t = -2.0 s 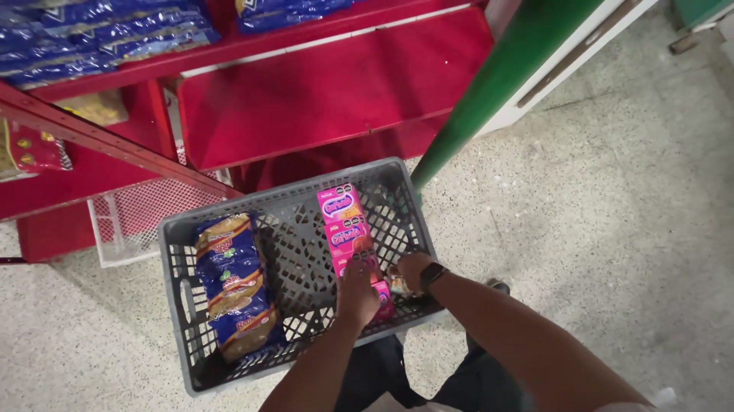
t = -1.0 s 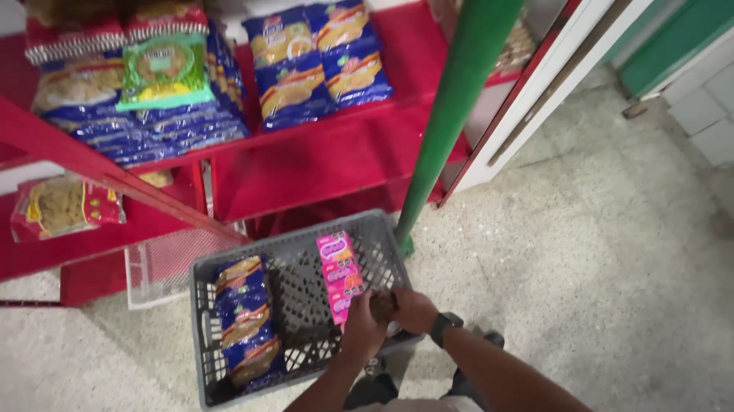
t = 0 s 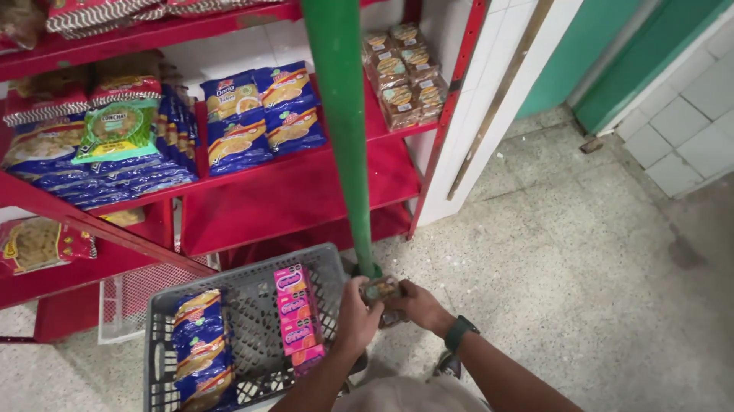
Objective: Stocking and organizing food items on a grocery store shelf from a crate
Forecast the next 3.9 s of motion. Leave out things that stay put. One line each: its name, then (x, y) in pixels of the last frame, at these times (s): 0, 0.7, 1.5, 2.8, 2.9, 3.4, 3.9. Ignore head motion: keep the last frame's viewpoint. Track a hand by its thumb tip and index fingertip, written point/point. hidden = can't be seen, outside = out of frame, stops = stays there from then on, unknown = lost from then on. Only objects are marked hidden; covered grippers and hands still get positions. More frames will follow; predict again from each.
brown wrapped snack packs: (383, 296) (452, 248) (456, 171) (433, 84) stops
left hand: (378, 301)/(366, 279) (440, 247)/(423, 242) (448, 176)/(429, 169) (429, 85)/(412, 84) (426, 85)/(412, 85) (430, 86)/(422, 88) (430, 86)/(430, 78)
right hand: (386, 301)/(392, 298) (457, 247)/(454, 245) (464, 171)/(459, 166) (487, 68)/(462, 81) (484, 68)/(460, 82) (478, 59)/(456, 76) (471, 59)/(456, 74)

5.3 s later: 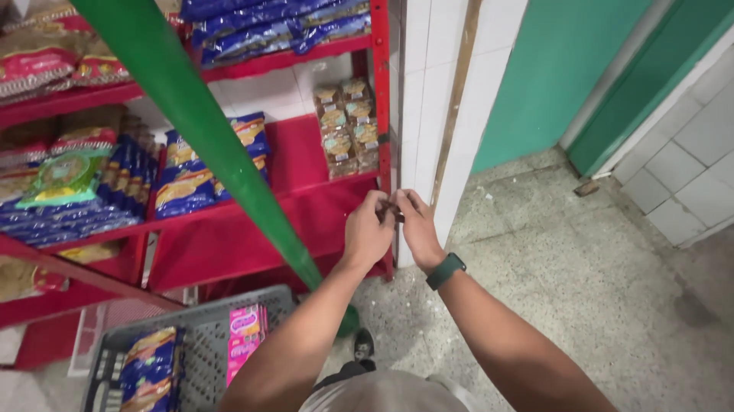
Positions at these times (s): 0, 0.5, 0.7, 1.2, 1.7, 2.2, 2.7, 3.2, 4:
left hand: (389, 213)/(388, 201) (390, 298)/(381, 283) (379, 316)/(367, 304) (305, 341)/(296, 323) (231, 378)/(232, 370) (223, 375)/(220, 369) (234, 341)/(230, 339) (239, 318)/(240, 330) (232, 318)/(236, 328)
right hand: (398, 191)/(389, 199) (391, 261)/(385, 281) (371, 282)/(370, 300) (290, 314)/(295, 317) (247, 346)/(250, 358) (235, 334)/(234, 344) (247, 340)/(239, 336) (229, 319)/(241, 325) (240, 320)/(248, 315)

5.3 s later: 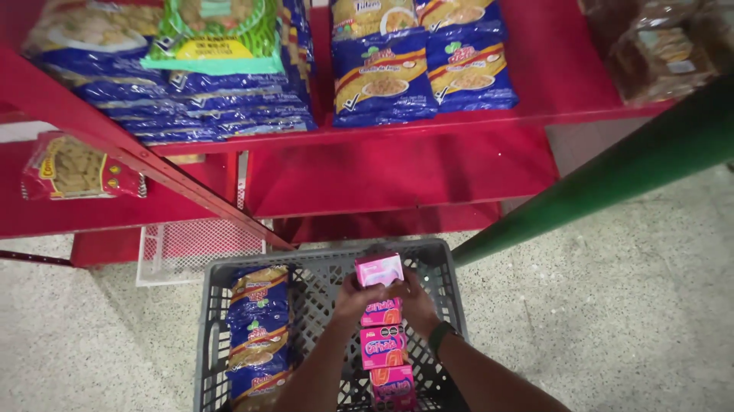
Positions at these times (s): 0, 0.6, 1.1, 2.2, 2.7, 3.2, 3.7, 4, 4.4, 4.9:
stack of pink gelatin boxes (orange flavor): (378, 272) (394, 291) (429, 325) (682, 365) outside outside outside outside (667, 44) (580, 0)
left hand: (391, 288)/(377, 277) (406, 305)/(365, 273) (450, 349)/(403, 305) (660, 385)/(602, 327) outside/(687, 314) outside outside/(717, 214) outside/(670, 149) (658, 56)/(581, 65) (567, 4)/(518, 22)
right hand: (400, 282)/(400, 270) (418, 296)/(417, 278) (452, 324)/(449, 304) (713, 359)/(671, 324) outside outside outside outside (724, 90)/(717, 66) (671, 87)/(678, 54)

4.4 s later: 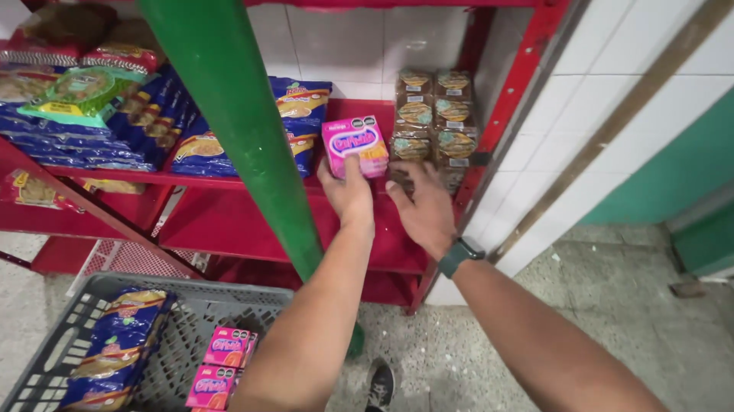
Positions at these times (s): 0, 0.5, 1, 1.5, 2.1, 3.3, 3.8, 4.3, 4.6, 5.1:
stack of pink gelatin boxes (orange flavor): (354, 145) (359, 112) (363, 98) (361, 91) (362, 91) (358, 98) stops
left hand: (360, 153)/(327, 154) (356, 114)/(334, 122) (361, 96)/(342, 105) (360, 90)/(339, 103) (383, 110)/(342, 84) (379, 125)/(335, 110) (380, 163)/(367, 152) (369, 254)/(384, 232) (346, 339)/(364, 319) (267, 395)/(270, 379)
right hand: (389, 182)/(391, 165) (388, 179)/(390, 155) (387, 177)/(388, 156) (387, 176)/(387, 155) (390, 176)/(388, 155) (390, 175)/(390, 156) (390, 175)/(384, 161) (386, 271)/(366, 265) (358, 364)/(336, 359) outside

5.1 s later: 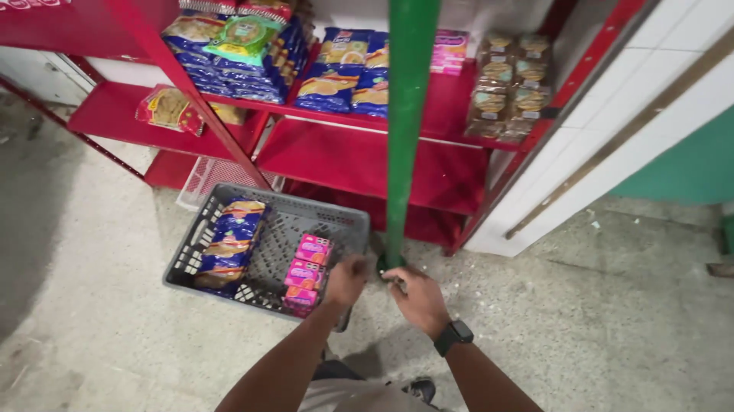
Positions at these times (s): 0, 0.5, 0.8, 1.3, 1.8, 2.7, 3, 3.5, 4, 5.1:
stack of pink gelatin boxes (pineapple flavor): (313, 250) (313, 250) (313, 250) (313, 250) (318, 252) (309, 238) (304, 244) (298, 255) (338, 262) (469, 238)
left hand: (366, 269)/(367, 261) (286, 286)/(294, 278) (280, 276)/(285, 275) (307, 243)/(301, 245) (317, 246)/(314, 254) (305, 233)/(307, 230) (301, 240)/(303, 239) (290, 244)/(294, 235) (328, 283)/(321, 236) (463, 242)/(438, 235)
right hand: (392, 286)/(385, 278) (327, 287)/(327, 282) (318, 279)/(321, 272) (316, 254)/(321, 256) (319, 252)/(320, 254) (316, 243)/(308, 248) (312, 246)/(313, 241) (305, 257)/(322, 246) (350, 264)/(363, 248) (483, 241)/(494, 225)

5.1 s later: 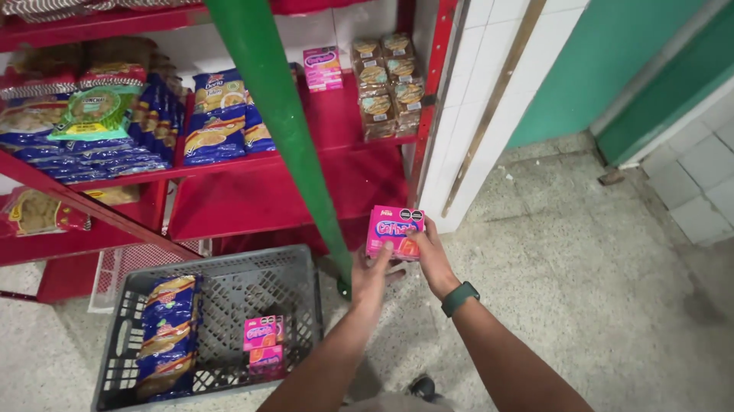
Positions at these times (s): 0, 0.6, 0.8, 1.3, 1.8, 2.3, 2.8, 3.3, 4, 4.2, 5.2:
stack of pink gelatin boxes (pineapple flavor): (396, 232) (410, 196) (398, 184) (342, 120) (332, 95) (332, 87) stops
left hand: (390, 239)/(369, 240) (410, 202)/(396, 216) (396, 191)/(384, 206) (345, 124)/(332, 143) (335, 89)/(309, 124) (334, 84)/(312, 111) (350, 100)/(315, 81) (349, 99)/(311, 83) (348, 96)/(305, 87) (343, 102)/(305, 86) (351, 100)/(304, 86)
right hand: (407, 231)/(413, 212) (420, 196)/(423, 179) (408, 182)/(411, 162) (390, 146)/(386, 126) (380, 162)/(372, 121) (376, 167)/(371, 122) stops

